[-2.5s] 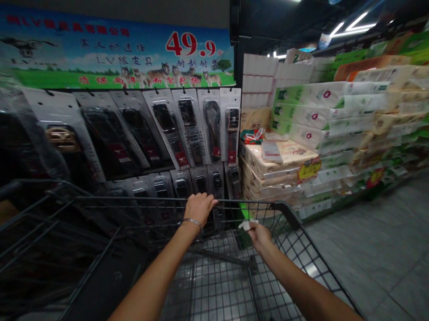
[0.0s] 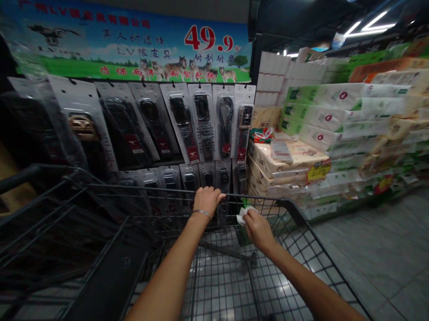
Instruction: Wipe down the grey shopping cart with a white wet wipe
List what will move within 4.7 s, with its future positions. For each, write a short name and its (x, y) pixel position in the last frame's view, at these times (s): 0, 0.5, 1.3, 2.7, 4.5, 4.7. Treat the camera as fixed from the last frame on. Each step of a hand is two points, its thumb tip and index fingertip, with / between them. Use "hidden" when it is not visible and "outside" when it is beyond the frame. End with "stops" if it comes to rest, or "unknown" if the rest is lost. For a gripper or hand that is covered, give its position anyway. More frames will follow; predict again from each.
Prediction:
white wet wipe: (243, 215) (236, 208) (239, 206) (257, 204) (265, 218) (266, 216)
right hand: (248, 220)/(243, 223) (240, 213)/(234, 208) (241, 213)/(239, 215) (262, 210)/(257, 212) (266, 222)/(267, 221) (263, 215)/(268, 214)

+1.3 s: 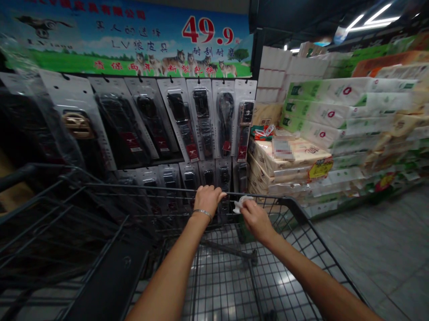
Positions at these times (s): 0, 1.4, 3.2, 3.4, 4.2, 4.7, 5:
white wet wipe: (241, 204) (258, 202) (266, 216) (267, 214) (285, 190) (278, 207) (281, 200)
right hand: (242, 211)/(240, 213) (264, 208)/(259, 210) (268, 220)/(268, 219) (264, 213)/(269, 212) (287, 200)/(282, 195) (279, 215)/(276, 220) (285, 212)/(281, 214)

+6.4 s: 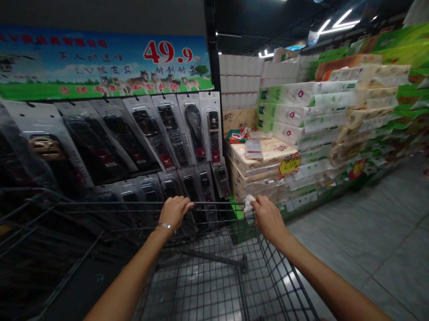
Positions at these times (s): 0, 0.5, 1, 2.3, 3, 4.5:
white wet wipe: (249, 204) (252, 212) (241, 197) (241, 203) (263, 205) (271, 233)
right hand: (259, 208)/(252, 208) (265, 212)/(259, 214) (249, 201)/(244, 202) (249, 207)/(242, 207) (271, 209)/(260, 208) (285, 240)/(269, 238)

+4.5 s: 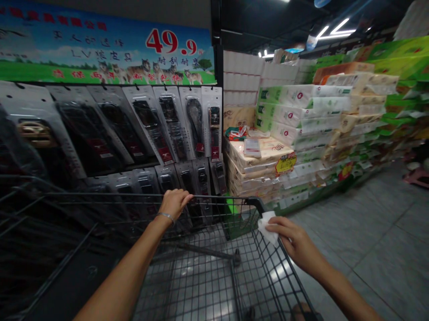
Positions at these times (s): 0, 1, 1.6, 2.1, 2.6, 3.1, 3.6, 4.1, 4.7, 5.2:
white wet wipe: (267, 226) (269, 218) (275, 239) (279, 222) (263, 226) (267, 221) (260, 233) (267, 233) (275, 244) (283, 242)
left hand: (193, 195)/(186, 203) (194, 194)/(188, 202) (196, 194)/(190, 200) (196, 193)/(190, 200) (195, 191)/(190, 198) (235, 195)/(230, 198) (234, 192)/(229, 201) (236, 193)/(232, 201) (236, 190)/(231, 198) (237, 193)/(231, 196)
right hand: (280, 234)/(265, 232) (272, 215)/(270, 213) (281, 242)/(276, 239) (277, 220)/(277, 216) (264, 226)/(260, 228) (271, 219)/(267, 218) (263, 232)/(259, 232) (270, 235)/(265, 234) (276, 241)/(272, 240) (288, 241)/(284, 240)

